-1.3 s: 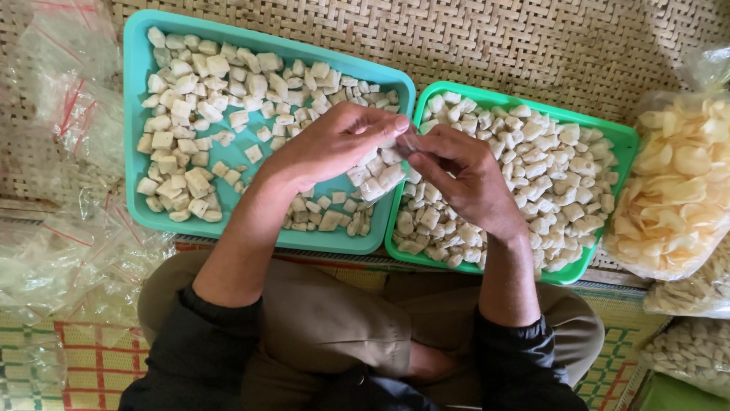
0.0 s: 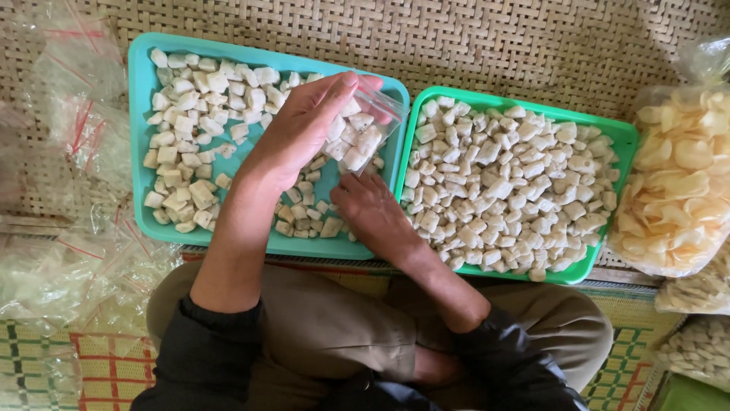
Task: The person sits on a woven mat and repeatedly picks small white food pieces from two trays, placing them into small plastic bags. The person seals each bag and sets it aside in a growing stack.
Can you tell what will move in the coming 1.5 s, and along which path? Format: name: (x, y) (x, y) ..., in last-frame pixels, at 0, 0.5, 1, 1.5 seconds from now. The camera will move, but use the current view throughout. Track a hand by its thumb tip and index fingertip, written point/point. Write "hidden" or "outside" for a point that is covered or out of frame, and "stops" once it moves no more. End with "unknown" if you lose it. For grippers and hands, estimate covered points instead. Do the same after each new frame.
small clear zip bag of white food pieces: (359, 129) (377, 151) (374, 167) (378, 160)
small white food piece: hidden (425, 128) (401, 150) hidden
left hand: (356, 80)/(387, 89) (387, 112)/(408, 147) (396, 125)/(413, 136) (395, 126)/(396, 141)
right hand: (347, 200)/(340, 201) (424, 139)/(437, 130) (407, 151)/(409, 145) (397, 176)/(401, 138)

